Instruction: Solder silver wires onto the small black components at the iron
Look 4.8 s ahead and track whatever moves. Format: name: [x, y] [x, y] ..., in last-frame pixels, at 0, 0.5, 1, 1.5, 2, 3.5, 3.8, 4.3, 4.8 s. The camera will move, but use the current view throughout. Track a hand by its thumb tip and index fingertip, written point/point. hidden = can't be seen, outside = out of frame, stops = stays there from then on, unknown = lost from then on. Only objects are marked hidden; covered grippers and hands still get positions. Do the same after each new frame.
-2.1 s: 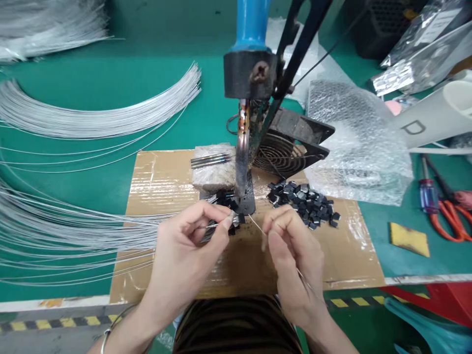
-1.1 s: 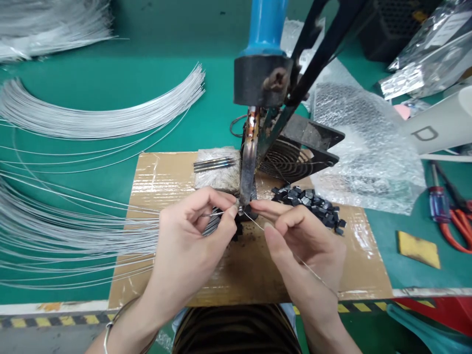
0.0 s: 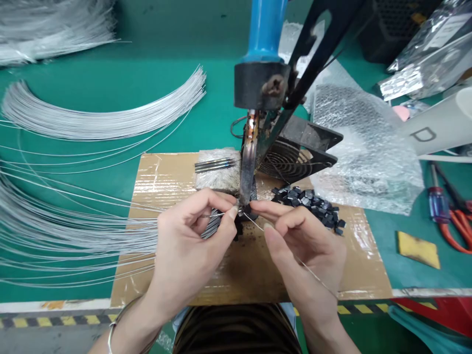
thin solder wire: [291, 252] [290, 254] [290, 254] [290, 255] [289, 256] [284, 261] stops
right hand: [265, 225]/[274, 243] [264, 226]/[273, 243] [264, 225]/[272, 243] [263, 226]/[272, 243] [261, 226]/[270, 243] [260, 232]/[267, 247] [257, 232]/[263, 243] [256, 233]/[262, 242] [255, 233]/[258, 239]

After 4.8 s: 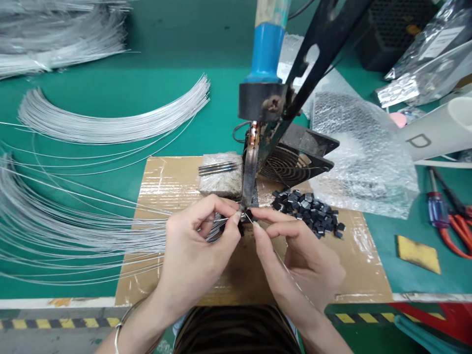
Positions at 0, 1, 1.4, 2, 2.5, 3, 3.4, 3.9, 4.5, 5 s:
thin solder wire: [282, 263] [282, 263] [282, 264] [383, 250] [372, 243] [366, 239] [371, 246] [285, 293] [284, 273] [275, 268]
small bunch of silver wires: [117, 202] [117, 202] [117, 204] [110, 229] [106, 228] stops
small black component: [248, 213] [247, 215] [247, 216] [227, 208] hidden hidden hidden hidden hidden hidden
small bunch of silver wires: [106, 162] [106, 162] [106, 162] [106, 162] [106, 162] [90, 161] [9, 175] [61, 224] [98, 224] [113, 213]
left hand: [236, 216]/[240, 224] [235, 217]/[239, 225] [236, 217]/[240, 226] [211, 229]/[219, 226] [173, 147]/[161, 138] [169, 127]/[161, 115] [124, 163]/[126, 172] [156, 263]/[151, 270] [188, 255]/[177, 274] [237, 255]/[237, 268]
right hand: [256, 234]/[260, 239] [256, 233]/[259, 239] [255, 234]/[259, 240] [413, 240]/[360, 221] [402, 235]/[353, 218] [382, 228]/[333, 214] [417, 241]/[345, 218] [286, 269]/[264, 273] [246, 261]/[253, 277] [244, 255]/[248, 272]

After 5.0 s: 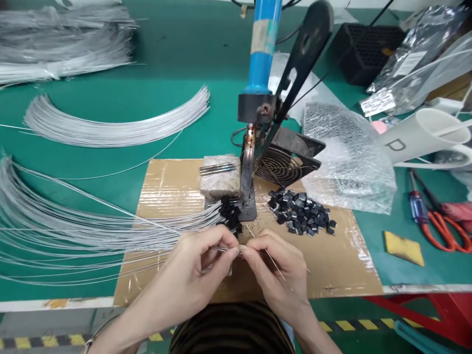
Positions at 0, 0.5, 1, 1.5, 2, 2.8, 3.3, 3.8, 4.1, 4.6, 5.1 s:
thin solder wire: [271, 260] [281, 250] [272, 248] stops
small bunch of silver wires: [118, 209] [129, 208] stops
left hand: [236, 248]/[236, 262] [234, 235]/[230, 246] [232, 236]/[229, 248] [232, 235]/[231, 249] [235, 239]/[233, 252] [231, 235]/[233, 243] [232, 237]/[234, 244] [231, 235]/[232, 243] [230, 234]/[232, 240] [231, 232]/[230, 238] [233, 236]/[234, 240]
right hand: [243, 249]/[246, 265] [258, 231]/[245, 230] [245, 236]/[236, 234] [245, 238]/[239, 238] [247, 239]/[243, 247] [249, 232]/[242, 237] [250, 231]/[244, 238] [249, 231]/[245, 238] [250, 228]/[243, 235] [246, 234]/[240, 234] [247, 235]/[242, 237]

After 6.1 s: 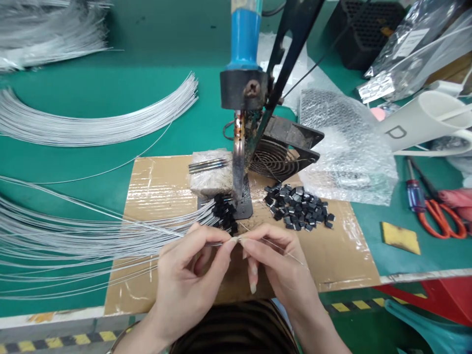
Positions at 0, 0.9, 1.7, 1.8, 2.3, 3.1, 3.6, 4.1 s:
thin solder wire: [273, 245] [271, 254] [296, 245] [296, 245] [303, 243] [287, 249] [284, 250] [282, 256]
small bunch of silver wires: [111, 214] [112, 218] [114, 219] [114, 219] [113, 219] [119, 216] [122, 212] [123, 206]
small black component: hidden hidden [276, 211] [277, 212] [273, 217] [243, 238] [244, 229] [242, 218]
left hand: [229, 243]/[231, 249] [229, 243]/[232, 245] [225, 236]/[226, 236] [225, 235]/[226, 235] [224, 234]/[222, 236] [235, 239]/[236, 249] [232, 231]/[233, 239] [230, 218]/[231, 226]
right hand: [244, 241]/[241, 248] [247, 239]/[242, 241] [276, 209]/[274, 210] [276, 209]/[275, 209] [275, 218]/[275, 215] [242, 231]/[244, 236] [278, 231]/[260, 208] [266, 231]/[266, 246]

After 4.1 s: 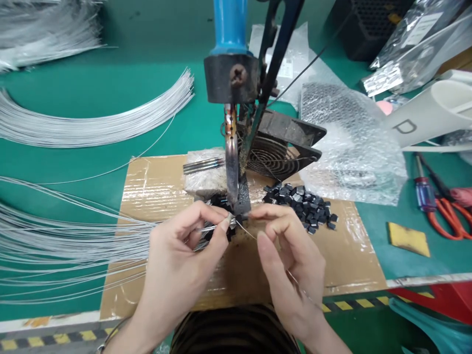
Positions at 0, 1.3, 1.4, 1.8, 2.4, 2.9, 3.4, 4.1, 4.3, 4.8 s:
thin solder wire: [280, 263] [280, 250] [281, 251] [280, 253] [278, 256] [277, 259] stops
small bunch of silver wires: [109, 211] [106, 205] [105, 205] [103, 205] [103, 206] [103, 207] [101, 206] [99, 206] stops
small black component: [238, 221] [235, 208] stops
left hand: [227, 221]/[227, 230] [225, 209]/[225, 214] [225, 209]/[225, 216] [224, 210]/[224, 217] [223, 211]/[225, 216] [223, 211]/[226, 218] stops
right hand: [265, 235]/[264, 251] [251, 224]/[261, 240] [252, 223]/[261, 239] [253, 224]/[261, 241] [250, 229]/[259, 243] [248, 230]/[258, 244] [249, 231]/[257, 244] [250, 229]/[255, 241] stops

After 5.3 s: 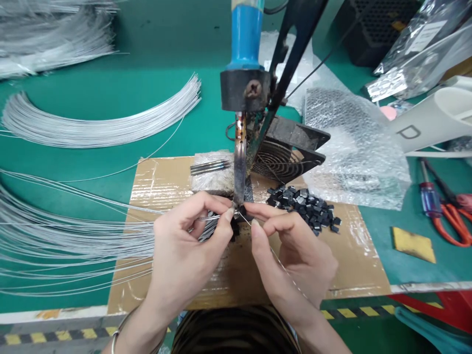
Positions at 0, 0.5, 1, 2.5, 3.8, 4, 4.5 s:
thin solder wire: [280, 262] [278, 264] [275, 264] [274, 266] [350, 254] [347, 254] [343, 250]
small bunch of silver wires: [112, 204] [112, 203] [111, 203] [109, 203] [82, 239] stops
left hand: [228, 212]/[232, 220] [229, 213]/[232, 220] [228, 214]/[230, 221] [229, 215]/[231, 223] [170, 191]/[172, 186] [173, 151]/[166, 148] [178, 112]/[169, 102]
right hand: [252, 230]/[256, 240] [251, 233]/[255, 242] [249, 232]/[254, 237] [249, 230]/[251, 235] [333, 219]/[335, 229] [329, 223]/[328, 227] [323, 216]/[325, 225]

